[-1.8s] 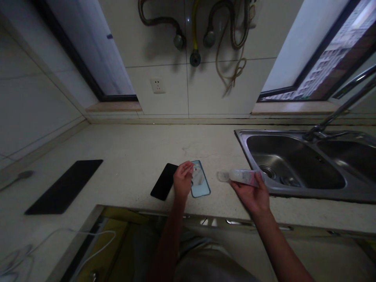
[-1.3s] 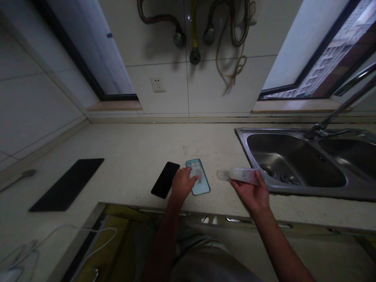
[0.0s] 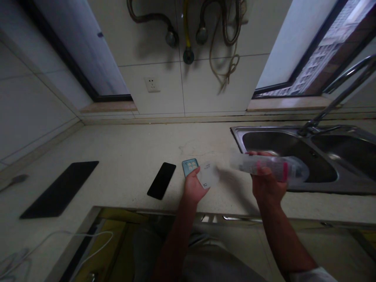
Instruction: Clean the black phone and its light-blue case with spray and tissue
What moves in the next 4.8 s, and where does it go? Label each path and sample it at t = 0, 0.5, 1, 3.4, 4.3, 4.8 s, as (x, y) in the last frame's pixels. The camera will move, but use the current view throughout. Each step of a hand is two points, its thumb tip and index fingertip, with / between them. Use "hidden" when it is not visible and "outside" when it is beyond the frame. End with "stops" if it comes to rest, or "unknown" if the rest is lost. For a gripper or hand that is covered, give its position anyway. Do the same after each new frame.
clear spray bottle with pink label: (267, 167) (257, 173) (246, 180) (234, 155) stops
white tissue: (209, 175) (209, 177) (207, 178) (201, 179) (210, 172) (211, 171)
light-blue phone case: (191, 168) (191, 168) (191, 168) (191, 168) (194, 176) (195, 180)
left hand: (200, 168)/(206, 164) (199, 167)/(209, 163) (199, 167)/(212, 164) (195, 173)/(195, 172) (189, 171)/(183, 166) (188, 167)/(187, 167)

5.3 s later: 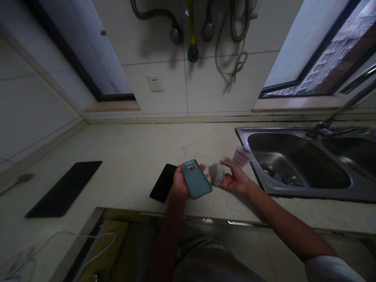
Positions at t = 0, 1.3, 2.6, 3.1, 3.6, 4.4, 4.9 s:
white tissue: (217, 174) (198, 193) (204, 196) (201, 178) (199, 174) (196, 203) (193, 180)
light-blue phone case: (196, 179) (199, 180) (199, 183) (200, 186) (201, 186) (200, 182) (198, 179)
left hand: (186, 165)/(194, 163) (185, 165)/(201, 164) stops
right hand: (218, 164)/(217, 166) (204, 209)/(198, 209) (209, 207)/(205, 208) (200, 201)/(203, 175) (196, 189)/(201, 170) (200, 224)/(193, 203) (191, 210)/(189, 180)

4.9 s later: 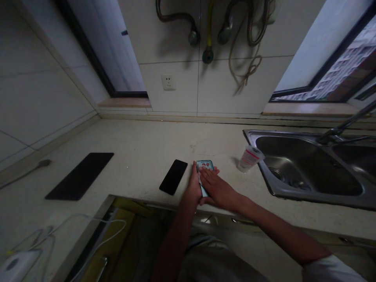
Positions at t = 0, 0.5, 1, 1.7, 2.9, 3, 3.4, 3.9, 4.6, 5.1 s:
white tissue: (201, 176) (198, 168) (209, 194) (210, 169) (203, 194) (205, 197) (207, 191) (221, 189) (230, 161) (209, 171)
light-blue phone case: (206, 175) (206, 185) (207, 180) (209, 183) (205, 177) (205, 177) (202, 178) (207, 175) (214, 188) (212, 189)
left hand: (197, 162)/(211, 161) (197, 163)/(208, 161) (194, 164)/(210, 163) (197, 162)/(211, 162) (193, 164)/(209, 162) (191, 164)/(207, 162) (190, 159)/(206, 164) (196, 158)/(204, 163) (209, 169)/(215, 168) (202, 163)/(214, 163)
right hand: (199, 204)/(197, 176) (198, 197)/(195, 173) (212, 227)/(203, 204) (208, 187)/(209, 165) (206, 213)/(198, 192) (212, 213)/(201, 198) (219, 200)/(210, 193) (218, 195)/(216, 197) (234, 162)/(232, 163) (217, 185)/(208, 178)

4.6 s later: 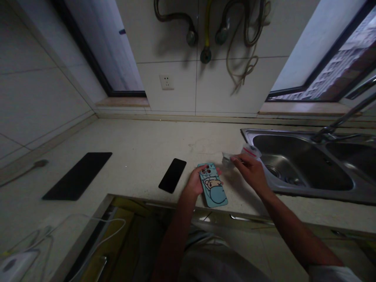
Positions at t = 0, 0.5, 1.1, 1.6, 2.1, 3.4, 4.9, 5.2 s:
white tissue: (228, 158) (207, 169) (207, 183) (208, 184) (215, 189) (200, 182) (213, 190) (214, 188)
light-blue phone case: (212, 185) (210, 186) (207, 177) (207, 177) (209, 183) (206, 175) (205, 180) (205, 179)
left hand: (207, 166)/(213, 166) (201, 161)/(213, 161) (198, 162)/(209, 161) (197, 161)/(208, 160) (198, 161)/(208, 163) (194, 162)/(209, 161) (192, 164)/(206, 160) (191, 164)/(204, 161)
right hand: (232, 159)/(230, 160) (215, 182)/(206, 175) (206, 208)/(198, 195) (205, 216)/(199, 193) (220, 208)/(214, 190) (205, 207)/(196, 186) (223, 203)/(212, 199) (223, 197)/(218, 191)

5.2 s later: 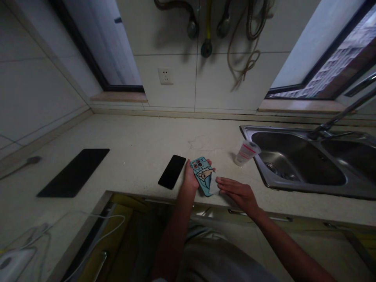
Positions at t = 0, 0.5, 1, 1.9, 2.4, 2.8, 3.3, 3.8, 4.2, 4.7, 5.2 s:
white tissue: (214, 184) (216, 181) (209, 166) (215, 168) (198, 163) (195, 170) (217, 186) (234, 190) (231, 176) stops
light-blue phone case: (204, 175) (207, 177) (207, 174) (212, 176) (215, 182) (213, 181) (207, 174) (208, 171) (208, 170) (208, 171) (212, 171)
right hand: (223, 192)/(218, 187) (219, 181)/(216, 174) (211, 168)/(205, 163) (215, 164)/(214, 167) (200, 162)/(198, 165) (204, 181)/(198, 184) (226, 195)/(218, 194) (232, 175)/(228, 173) (232, 174)/(232, 166) (235, 170)/(233, 167) (237, 169)/(235, 167)

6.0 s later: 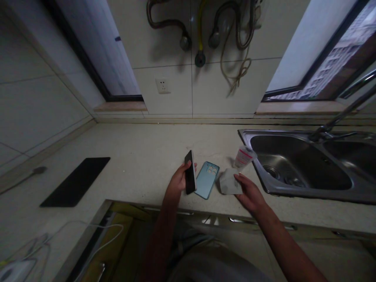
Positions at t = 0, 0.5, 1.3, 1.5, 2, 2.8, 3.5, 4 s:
white tissue: (230, 182) (217, 151) (204, 184) (202, 171) (199, 180) (200, 168) (207, 177) (200, 178)
black phone: (190, 172) (204, 176) (199, 172) (199, 176) (195, 170) (194, 172) (194, 171) (193, 169)
left hand: (191, 162)/(192, 162) (189, 155)/(208, 161) (188, 158)/(203, 159) (189, 158)/(205, 159) (184, 159)/(198, 157) (181, 159)/(195, 155) stops
right hand: (234, 176)/(233, 173) (219, 155)/(215, 152) (210, 203)/(200, 190) (206, 187)/(199, 172) (203, 205)/(194, 187) (202, 180)/(197, 167) (211, 185)/(204, 176) (200, 194)/(191, 189)

